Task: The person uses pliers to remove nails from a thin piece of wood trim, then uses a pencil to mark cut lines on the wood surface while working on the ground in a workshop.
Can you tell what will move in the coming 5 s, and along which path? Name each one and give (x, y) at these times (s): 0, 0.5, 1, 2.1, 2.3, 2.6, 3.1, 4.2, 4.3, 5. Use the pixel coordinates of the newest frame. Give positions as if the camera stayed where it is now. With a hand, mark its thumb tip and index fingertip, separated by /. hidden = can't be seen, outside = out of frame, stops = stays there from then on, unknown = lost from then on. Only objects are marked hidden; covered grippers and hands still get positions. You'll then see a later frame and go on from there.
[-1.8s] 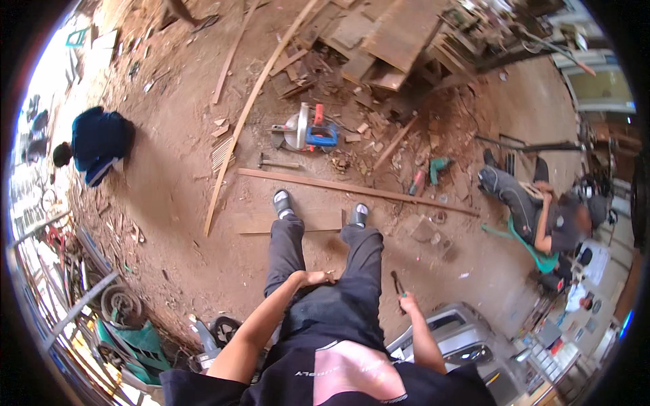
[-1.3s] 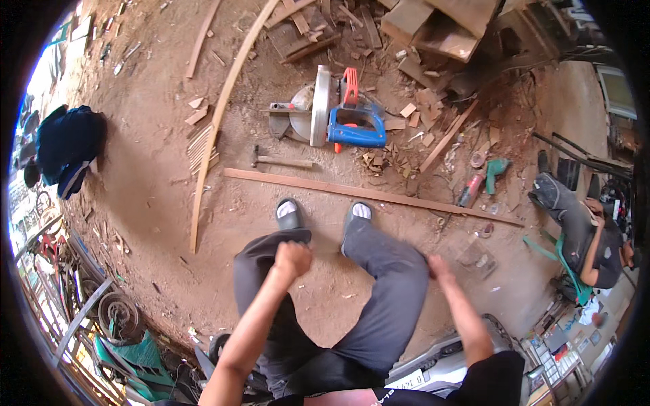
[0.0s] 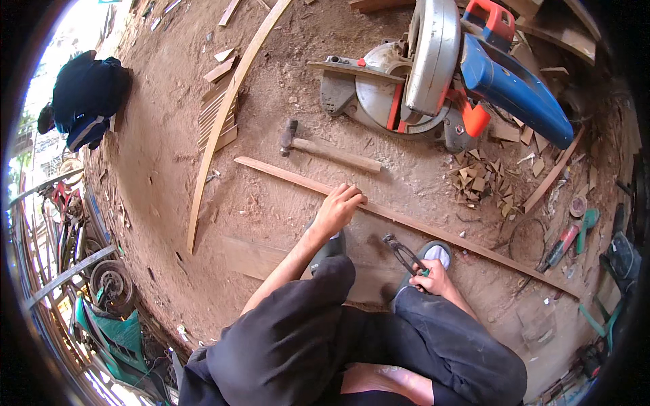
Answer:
pliers with green handle: (406, 258) (410, 254) (408, 253) (412, 267) (417, 258) (411, 239) (369, 253) (391, 270) (391, 266) (353, 246)
long reddish wood trim strip: (406, 220) (409, 219) (416, 225) (464, 254) (464, 254) (434, 256) (403, 259) stops
left hand: (356, 207)/(364, 200) (359, 206)/(367, 198) (375, 214)/(379, 207) (414, 235)/(433, 227) (325, 183)/(331, 168) (311, 203)/(313, 198) (311, 213)/(311, 209) (360, 274)/(368, 252) (358, 280)/(365, 257) (347, 266)/(351, 276)
right hand: (412, 280)/(413, 276) (413, 277)/(415, 272) (411, 277)/(413, 272) (416, 285)/(419, 286) (422, 271)/(428, 277) (418, 253)/(423, 253) (397, 266)/(395, 266) (418, 279)/(412, 282) (413, 278)/(409, 283) (364, 265)/(364, 271)

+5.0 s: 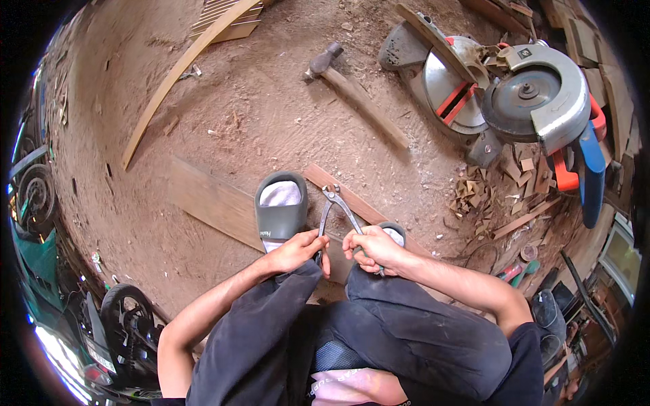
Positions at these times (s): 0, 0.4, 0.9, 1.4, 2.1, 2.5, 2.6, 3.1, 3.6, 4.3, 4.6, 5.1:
pliers with green handle: (340, 216) (338, 221) (343, 215) (345, 217) (344, 227) (343, 225) (349, 231) (337, 224) (353, 206) (331, 209) stops
long reddish wood trim strip: (414, 248) (414, 248) (414, 248) (414, 248) (414, 248) (414, 248) (414, 248) (414, 248) (414, 248) (347, 197) (346, 196) (355, 205)
left hand: (327, 238)/(327, 249) (322, 229)/(328, 243) (333, 243)/(351, 227) (342, 215)/(355, 228) (341, 201)/(367, 222) (346, 203)/(363, 216) (347, 199)/(365, 213) (334, 192)/(350, 201) (306, 179)/(300, 186) (314, 170)/(304, 169) (317, 169)/(306, 168) (324, 169)/(310, 168)
right hand: (350, 242)/(347, 249) (342, 230)/(335, 242) (352, 208)/(345, 222) (355, 194)/(344, 197) (381, 246)/(351, 218) (362, 223)/(351, 222) (358, 262)/(349, 229) (309, 247)/(330, 218) (316, 196)/(334, 193) (314, 239)/(331, 242) (321, 243)/(336, 245) (327, 245)/(341, 247)

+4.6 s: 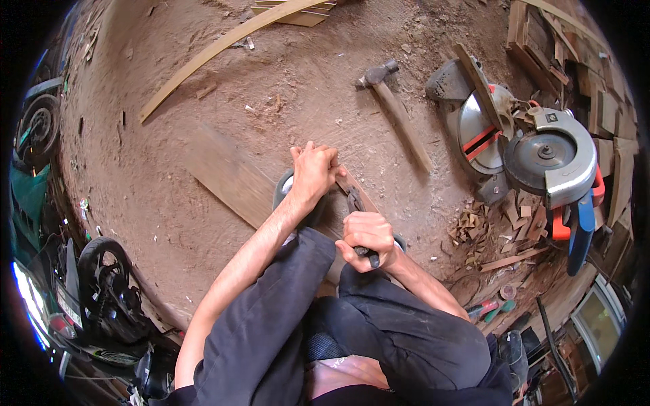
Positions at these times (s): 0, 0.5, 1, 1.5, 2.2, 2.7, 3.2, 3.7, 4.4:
pliers with green handle: (357, 213) (361, 214) (450, 250) (449, 258) (446, 254) (446, 251) (448, 246) (458, 261) (469, 301)
long reddish wood trim strip: (368, 203) (377, 213) (422, 278) (460, 316) (460, 316) (460, 316) (460, 316) (481, 305) (469, 284)
left hand: (341, 171)/(331, 167) (348, 173)/(336, 169) (346, 169)/(337, 165) (405, 263)/(406, 251) (399, 249)/(398, 244) (355, 185)/(355, 182) (202, 116)/(192, 97) (356, 205)/(370, 196) (324, 119)/(343, 113)
right hand: (340, 241)/(354, 246) (347, 244)/(359, 248) (486, 272)/(481, 274) (509, 268)/(494, 279) (507, 268)/(499, 255) (503, 268)/(481, 242) (491, 260)/(473, 238) (499, 282)/(486, 259) (494, 334)/(487, 312)

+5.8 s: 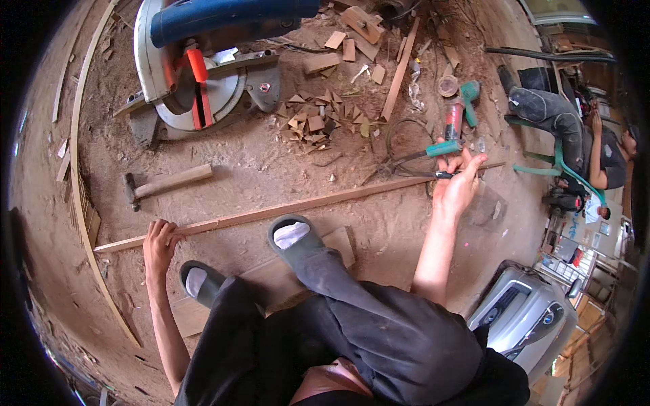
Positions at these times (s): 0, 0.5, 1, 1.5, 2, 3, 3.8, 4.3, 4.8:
pliers with green handle: (418, 164) (408, 168) (374, 174) (344, 199) (333, 209) (328, 213) (405, 194) (389, 200) (382, 196)
long reddish wood trim strip: (303, 206) (251, 223) (252, 223) (276, 214) (273, 215) (263, 216) (255, 220) (239, 226) (239, 226)
small nail: hidden hidden hidden hidden hidden hidden hidden (334, 212) (316, 212)
left hand: (177, 239)/(173, 229) (133, 253)/(128, 250) (226, 234)/(226, 209) (257, 227)/(267, 205) (256, 227)/(266, 204) (273, 222)/(282, 210) (281, 217)/(287, 201) (316, 226)/(313, 208) (308, 216)/(308, 210)
right hand: (485, 158)/(460, 144) (472, 153)/(443, 140) (437, 150)/(407, 142) (396, 187)/(365, 173) (371, 206)/(343, 188) (350, 202)/(346, 212) (485, 168)/(475, 190) (469, 161)/(456, 178) (471, 164)/(447, 166)

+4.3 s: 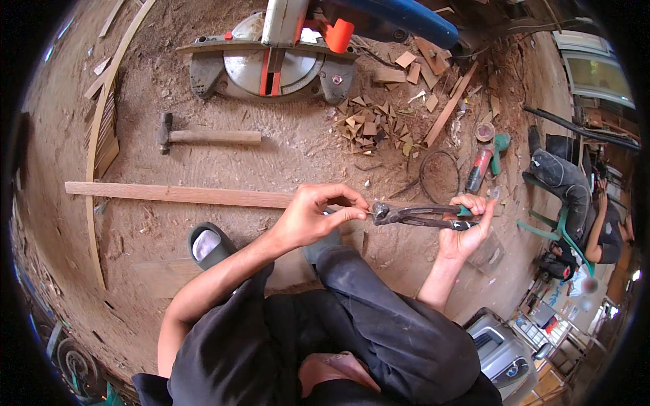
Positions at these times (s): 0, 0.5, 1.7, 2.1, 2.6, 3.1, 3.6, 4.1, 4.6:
pliers with green handle: (422, 216) (417, 211) (432, 209) (433, 213) (455, 212) (466, 223) (466, 222) (459, 221) (437, 212)
long reddish wood trim strip: (282, 200) (282, 200) (303, 200) (238, 196) (290, 197) (288, 204) (294, 204) (300, 199) (299, 198)
left hand: (361, 221)/(362, 204) (355, 210)/(355, 204) (291, 207)/(306, 187) (283, 206)/(298, 190) (165, 194)/(170, 176) (128, 198)/(128, 187) (177, 205)/(179, 180) (198, 201)/(207, 182) (194, 199)/(204, 182)
right hand: (498, 201)/(484, 213) (499, 204)/(479, 201) (509, 217)/(476, 189) (506, 216)/(479, 189) (519, 230)/(496, 202) (526, 247)/(507, 223) (523, 245)/(503, 222) (511, 240)/(492, 218) (483, 228)/(469, 208)

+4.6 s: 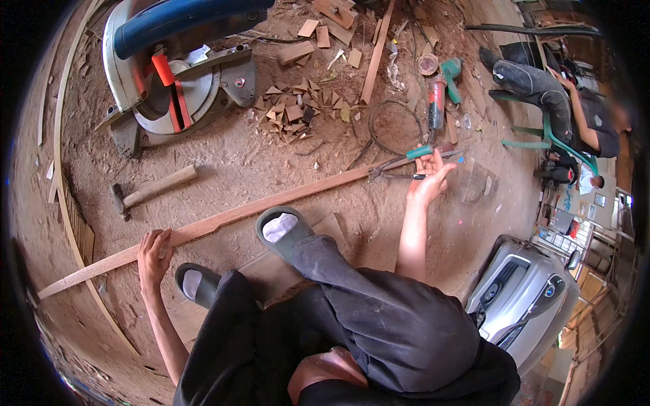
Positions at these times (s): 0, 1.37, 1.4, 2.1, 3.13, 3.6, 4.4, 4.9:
pliers with green handle: (400, 166) (397, 177) (395, 179) (389, 174) (422, 168) (385, 180) (378, 184) (390, 175)
long reddish wood trim strip: (262, 205) (257, 207) (257, 205) (248, 207) (245, 207) (236, 212) stops
small nail: hidden hidden hidden hidden hidden (327, 194) (325, 209) (329, 218)
left hand: (167, 248)/(168, 230) (300, 211)/(316, 188) (300, 211)/(316, 188) (297, 206)/(313, 183) (294, 207)/(309, 184) (310, 211)/(311, 191) (320, 212)/(318, 211) (322, 221)/(323, 222)
right hand: (455, 166)/(434, 150) (428, 162)/(420, 175) (419, 164)/(413, 177) (419, 159)/(411, 172) (497, 169)/(481, 185) (456, 142)/(450, 159) (441, 147)/(420, 147) (462, 143)/(427, 135)

